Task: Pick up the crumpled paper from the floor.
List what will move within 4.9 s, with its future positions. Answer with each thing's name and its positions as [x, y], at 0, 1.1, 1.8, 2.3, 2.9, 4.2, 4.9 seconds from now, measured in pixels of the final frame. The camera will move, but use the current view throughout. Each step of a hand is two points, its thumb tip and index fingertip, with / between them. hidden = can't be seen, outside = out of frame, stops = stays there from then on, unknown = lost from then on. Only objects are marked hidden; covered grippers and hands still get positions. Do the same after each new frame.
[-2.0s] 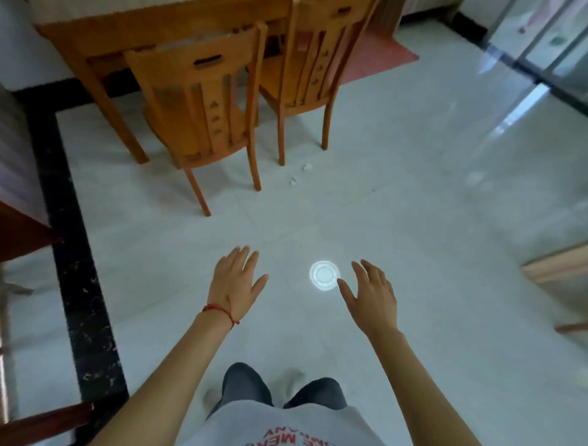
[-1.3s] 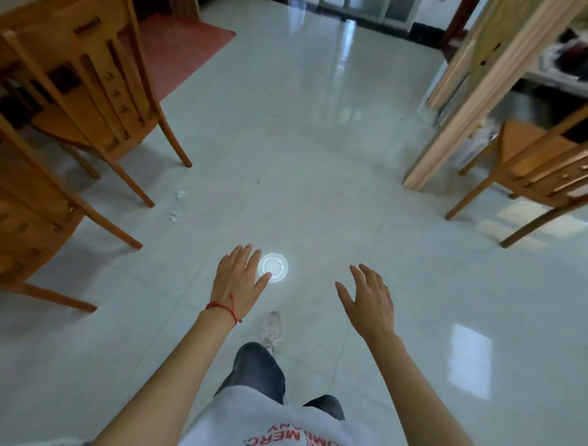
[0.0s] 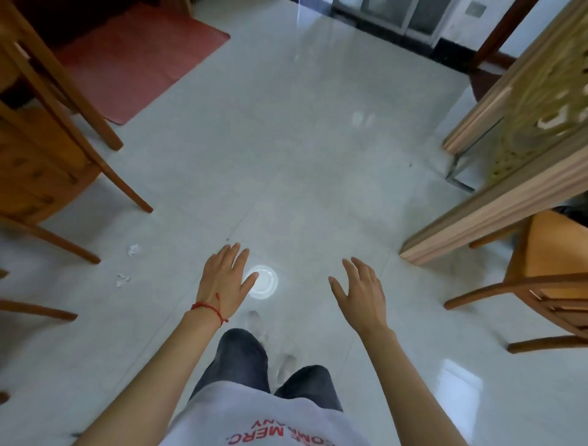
crumpled white paper: [122, 280] [122, 280] [122, 280] [122, 280] [122, 280] [121, 278] [135, 279]
left hand: [255, 272]/[242, 259] [167, 181]/[144, 185] [74, 233]/[53, 243] [53, 239]/[35, 250] [93, 263]/[93, 275] [124, 275]/[117, 280] [131, 278]/[127, 280]
right hand: [332, 277]/[346, 260] [211, 142]/[205, 134] [115, 183]/[109, 175] [84, 202]/[79, 197] [107, 235]/[100, 232] [133, 246]/[127, 242] [132, 253]/[126, 257]

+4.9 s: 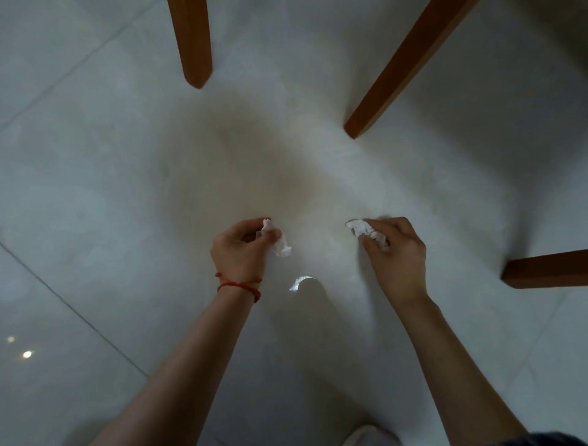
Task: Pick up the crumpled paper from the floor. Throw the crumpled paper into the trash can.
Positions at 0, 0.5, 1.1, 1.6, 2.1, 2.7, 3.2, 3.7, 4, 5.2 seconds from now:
crumpled white paper: [276, 239] [268, 257] hidden hidden hidden hidden hidden hidden hidden hidden
crumpled white paper: [367, 232] [377, 248] hidden hidden hidden hidden hidden hidden hidden hidden
left hand: [278, 229]/[273, 217] [272, 245]/[265, 228] unknown
right hand: [362, 231]/[352, 217] [364, 248]/[362, 234] unknown

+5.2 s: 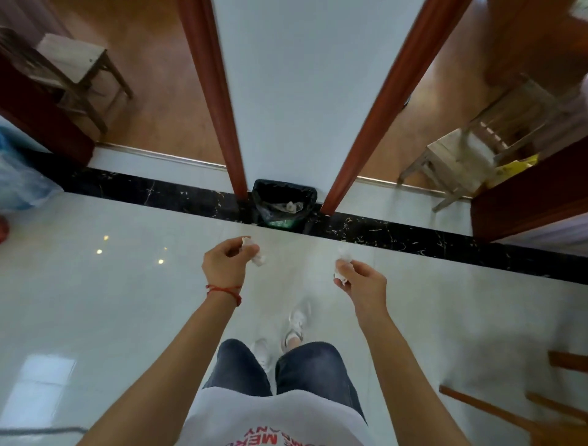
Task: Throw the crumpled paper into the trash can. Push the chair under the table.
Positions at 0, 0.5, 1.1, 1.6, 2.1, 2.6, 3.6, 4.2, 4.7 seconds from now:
crumpled white paper: [254, 252] [272, 188] [278, 187] [286, 176] [286, 173] hidden hidden hidden hidden
crumpled white paper: [343, 269] [334, 193] [321, 188] [319, 190] [305, 188] [288, 180] hidden hidden hidden
left hand: [255, 243]/[251, 239] [273, 183]/[271, 189] [279, 184]/[276, 183] [280, 174]/[271, 177] [280, 185]/[272, 182] [270, 187]/[263, 186] [309, 151]/[298, 141] [351, 147]/[346, 143] [390, 226]/[398, 218]
right hand: [337, 261]/[337, 261] [329, 194]/[330, 194] [317, 191]/[319, 188] [315, 192]/[316, 189] [302, 188]/[303, 191] [298, 179]/[305, 181] [350, 152]/[361, 152] [393, 183]/[412, 188] [409, 294]/[436, 307]

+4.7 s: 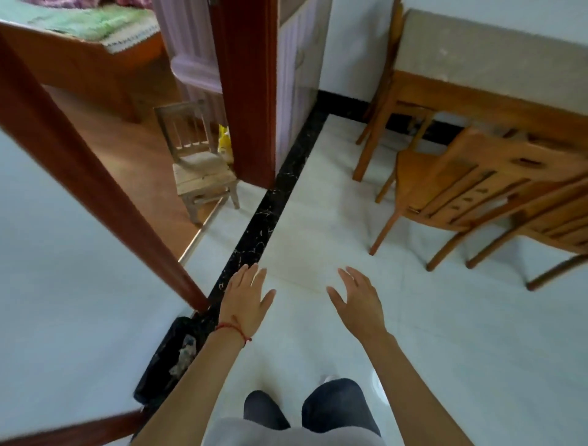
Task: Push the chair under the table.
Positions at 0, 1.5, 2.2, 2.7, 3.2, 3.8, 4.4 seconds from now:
wooden dining chair: [464, 189] [464, 189] [464, 189] [465, 186] [464, 186] [465, 172] [470, 150]
left hand: [275, 286]/[263, 269] [497, 235]/[482, 218] [523, 183]/[508, 169] [521, 143]/[523, 151] [514, 137]/[509, 150] [504, 120]/[502, 131] [507, 95]/[504, 104]
right hand: [330, 285]/[340, 266] [564, 252]/[571, 244] [575, 187]/[574, 182] [576, 157]/[563, 167] [567, 150]/[566, 153] [556, 134]/[554, 138] [549, 110]/[544, 116]

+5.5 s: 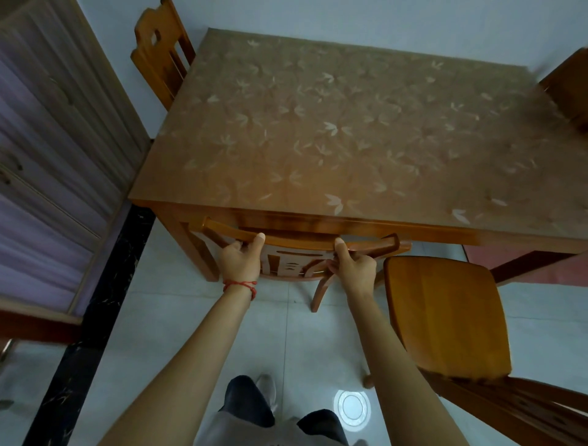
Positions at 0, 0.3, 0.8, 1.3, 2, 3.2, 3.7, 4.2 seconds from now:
left hand: [260, 231]/[260, 249] [265, 215]/[265, 235] [265, 216]/[266, 233] [265, 242]/[247, 230] [299, 347]/[283, 312] outside outside outside
right hand: [337, 240]/[331, 253] [338, 223]/[333, 237] [339, 224]/[333, 242] [343, 244]/[338, 246] [357, 360]/[376, 331] outside outside outside

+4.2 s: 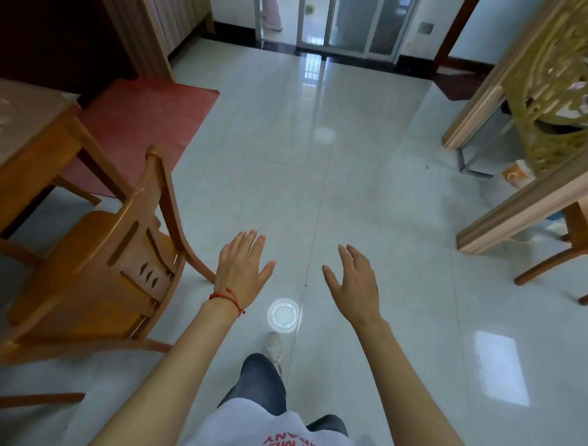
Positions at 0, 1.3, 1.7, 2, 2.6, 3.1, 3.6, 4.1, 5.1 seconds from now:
wooden dining chair: [115, 271] [115, 271] [115, 271] [115, 271] [134, 273] [116, 268] [83, 254] [52, 250] [44, 251]
left hand: [271, 263]/[259, 239] [203, 238]/[171, 246] [152, 257]/[119, 277] [104, 270]/[103, 283] [65, 262]/[85, 269] [25, 253]/[48, 258] outside outside outside
right hand: [325, 266]/[341, 245] [225, 192]/[212, 177] [177, 214]/[161, 196] [141, 201]/[146, 204] [121, 198]/[137, 211] [88, 190]/[113, 206] [32, 162]/[58, 178] outside outside

